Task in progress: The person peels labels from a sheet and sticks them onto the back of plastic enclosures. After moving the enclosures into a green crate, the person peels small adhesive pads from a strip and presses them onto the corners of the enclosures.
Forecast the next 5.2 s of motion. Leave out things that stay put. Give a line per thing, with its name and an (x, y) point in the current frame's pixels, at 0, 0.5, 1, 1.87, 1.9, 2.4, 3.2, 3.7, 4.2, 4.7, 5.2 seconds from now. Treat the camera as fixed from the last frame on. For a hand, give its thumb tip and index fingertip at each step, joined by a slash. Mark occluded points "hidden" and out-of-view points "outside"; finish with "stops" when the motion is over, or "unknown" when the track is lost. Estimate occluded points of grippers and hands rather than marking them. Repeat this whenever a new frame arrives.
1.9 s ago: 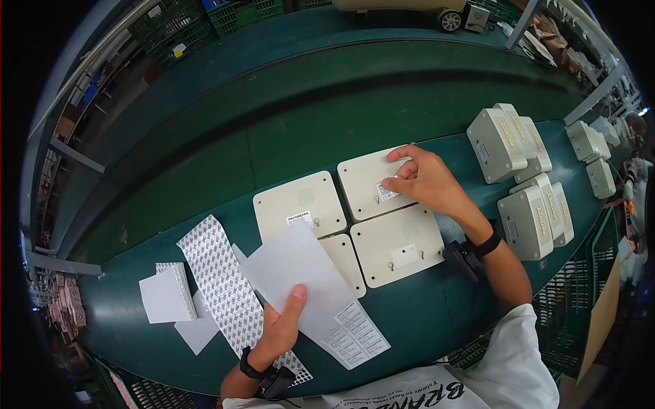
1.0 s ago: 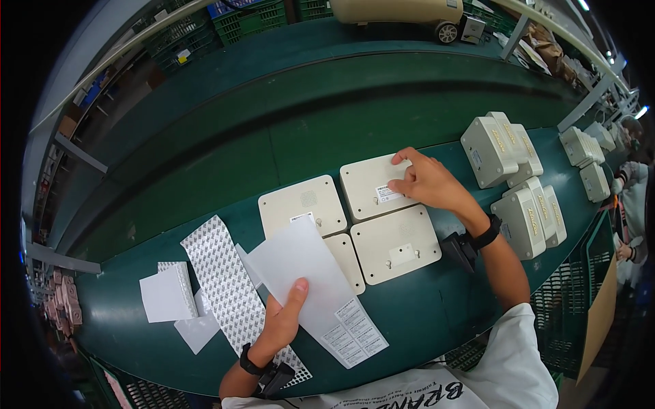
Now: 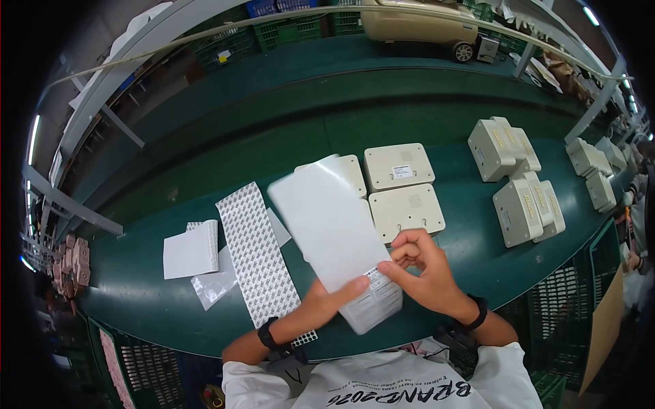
white label backing sheet: (336, 240) (364, 281) (334, 259) (313, 238) (313, 239) (308, 236) (309, 234) (309, 233) (322, 243) (338, 255) (315, 271)
small white printed label: (377, 276) (379, 280) (427, 249) (411, 227) (411, 228) (411, 226) (411, 226) (411, 226) (410, 227) (411, 221) (411, 221)
small white printed label: hidden hidden hidden hidden hidden hidden hidden hidden hidden (367, 276) (352, 281)
left hand: (346, 267)/(357, 253) (353, 265)/(373, 261) (326, 245)/(338, 242) (302, 221)/(304, 219) stops
right hand: (382, 278)/(386, 246) (390, 278)/(394, 267) (433, 246)/(441, 242) (415, 226)/(416, 210) (414, 226)/(416, 210) (413, 228)/(415, 211) (414, 227)/(415, 212) (413, 227)/(415, 211) (422, 217)/(428, 201) (374, 284)/(376, 257) (364, 276)/(359, 263)

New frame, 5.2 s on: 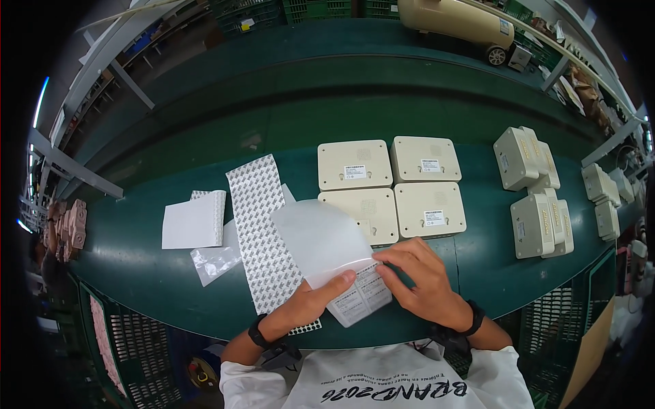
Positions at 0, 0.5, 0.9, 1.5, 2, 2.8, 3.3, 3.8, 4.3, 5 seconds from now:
white label backing sheet: (331, 259) (320, 267) (294, 239) (291, 235) (291, 236) (293, 233) (293, 233) (296, 237) (299, 240) (263, 269)
small white printed label: (368, 274) (371, 262) (358, 230) stops
left hand: (349, 272)/(360, 260) (311, 248)/(325, 242) (288, 242)/(301, 236) (294, 242)/(308, 239) (294, 242)/(309, 240) (303, 245)/(315, 243) (307, 250)/(318, 244) unknown
right hand: (382, 270)/(381, 256) (380, 262)/(383, 258) (368, 231)/(375, 229) (369, 227)/(374, 208) (368, 228)/(372, 208) (369, 230)/(370, 215) (368, 232)/(368, 221) (365, 229)/(368, 220) (378, 214)/(387, 204) (366, 243)/(363, 232)

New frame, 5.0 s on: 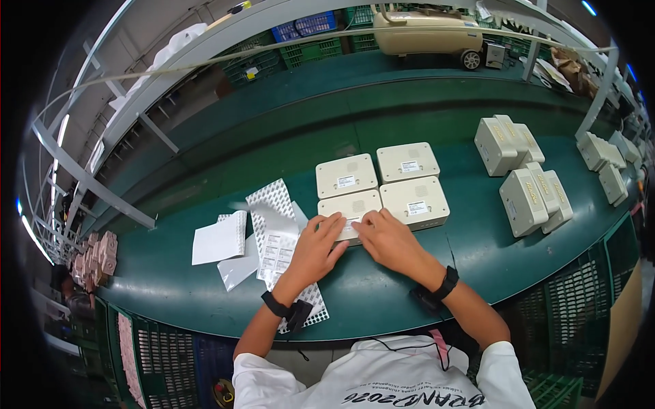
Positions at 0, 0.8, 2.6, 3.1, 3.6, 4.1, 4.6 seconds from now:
cream plastic enclosure: hidden outside (413, 294) (360, 290) (369, 269) (357, 279) (379, 290)
cream plastic enclosure: hidden outside hidden (442, 279) (446, 266) (448, 257) (451, 255)
left hand: (341, 243)/(337, 216) (339, 208)/(342, 194) (388, 279)/(408, 267) (350, 297)/(350, 276) (360, 289)/(343, 258) (339, 296)/(350, 262) (377, 319)/(370, 278)
right hand: (365, 236)/(362, 227) outside unknown

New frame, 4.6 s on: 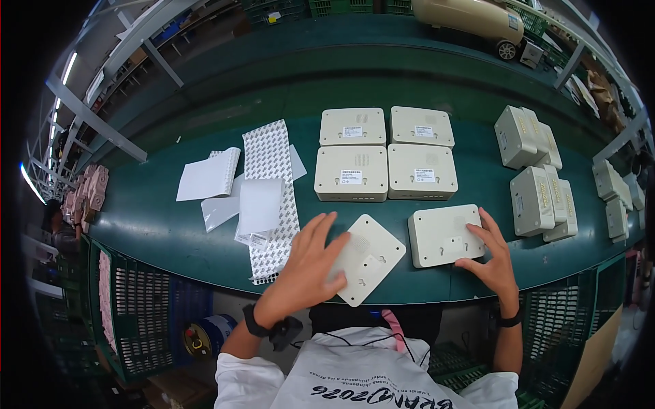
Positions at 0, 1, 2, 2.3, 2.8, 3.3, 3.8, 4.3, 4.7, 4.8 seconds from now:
white label backing sheet: (259, 210) (259, 210) (325, 274) (374, 280) (394, 249) (370, 305) (368, 296) (344, 284) (358, 283) (359, 284)
cream plastic enclosure: (363, 260) (349, 220) stops
cream plastic enclosure: (446, 236) (433, 223) stops
small white printed label: hidden hidden hidden hidden hidden (363, 301) (363, 286) (354, 269) (355, 236) (355, 236)
left hand: (355, 289)/(355, 244) (235, 233)/(237, 206) (319, 274)/(334, 245) (357, 310)/(360, 291) (366, 324)/(370, 308) (367, 318)/(365, 299) (364, 299)/(364, 281) (343, 300)/(340, 295) (351, 297)/(342, 286) (352, 297)/(343, 286)
right hand: (457, 267)/(469, 225) (446, 250)/(465, 222) (350, 264)/(362, 216) (414, 257)/(415, 208) (412, 240)/(420, 201) (387, 301)/(384, 284) (381, 287)/(384, 276) (366, 273)/(369, 263) (373, 240)/(376, 237) (373, 242)/(376, 237)

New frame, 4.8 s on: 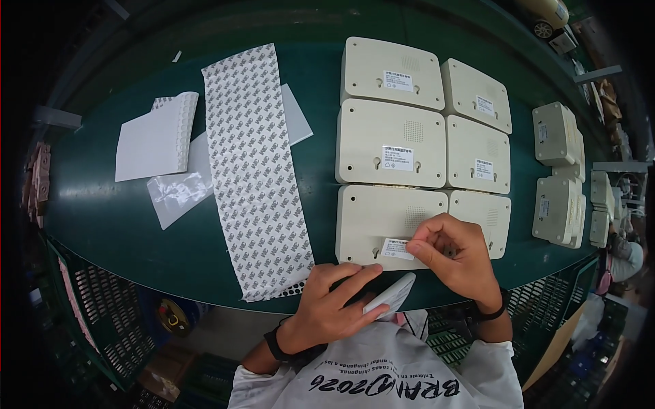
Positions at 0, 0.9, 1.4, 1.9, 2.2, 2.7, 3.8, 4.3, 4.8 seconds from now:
white label backing sheet: (390, 297) (392, 297) (394, 296) (394, 295) (393, 295) (393, 295) (398, 312) (409, 319) (411, 301)
small white printed label: hidden hidden hidden hidden hidden hidden (423, 298) (420, 304) (468, 306)
left hand: (377, 308)/(368, 298) (383, 307)/(370, 294) (383, 306)/(370, 292) (383, 306)/(370, 292) (383, 306)/(370, 292) (383, 305)/(368, 292) (389, 310)/(388, 302) (412, 311)/(412, 301) (406, 301)/(413, 290)
right hand: (414, 249)/(418, 243) (414, 255)/(421, 247) (411, 253)/(415, 247) (411, 253)/(415, 248) (410, 253)/(414, 248) (408, 253)/(414, 249) (414, 311)/(420, 287) (429, 303)/(439, 299) (474, 303)/(482, 297)

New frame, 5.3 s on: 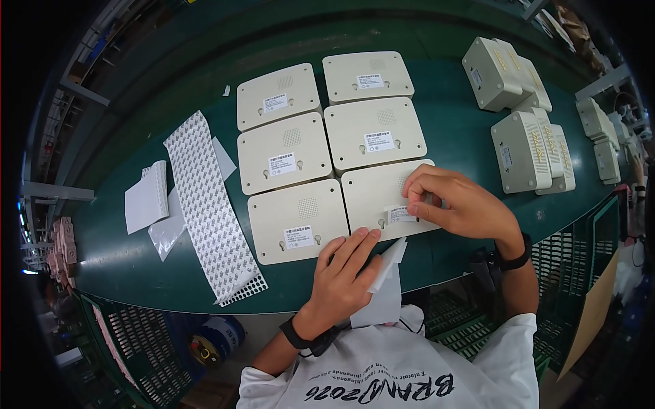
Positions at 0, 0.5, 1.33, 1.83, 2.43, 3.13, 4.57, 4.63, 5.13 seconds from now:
white label backing sheet: (383, 286) (386, 284) (387, 282) (387, 282) (387, 283) (387, 283) (387, 287) (389, 285) (357, 269)
left hand: (364, 272)/(375, 259) (366, 274)/(377, 258) (370, 271)/(381, 254) (369, 273)/(381, 255) (368, 274)/(380, 255) (369, 269)/(380, 256) (374, 270)/(385, 255) (375, 276)/(386, 262) (344, 256)/(345, 242)
right hand: (415, 211)/(422, 208) (403, 217)/(414, 207) (399, 220)/(396, 185) (398, 221)/(396, 189) (397, 221)/(399, 189) (397, 221)/(398, 190) (417, 213)/(432, 194) (416, 217)/(431, 196) (376, 279)/(366, 257)

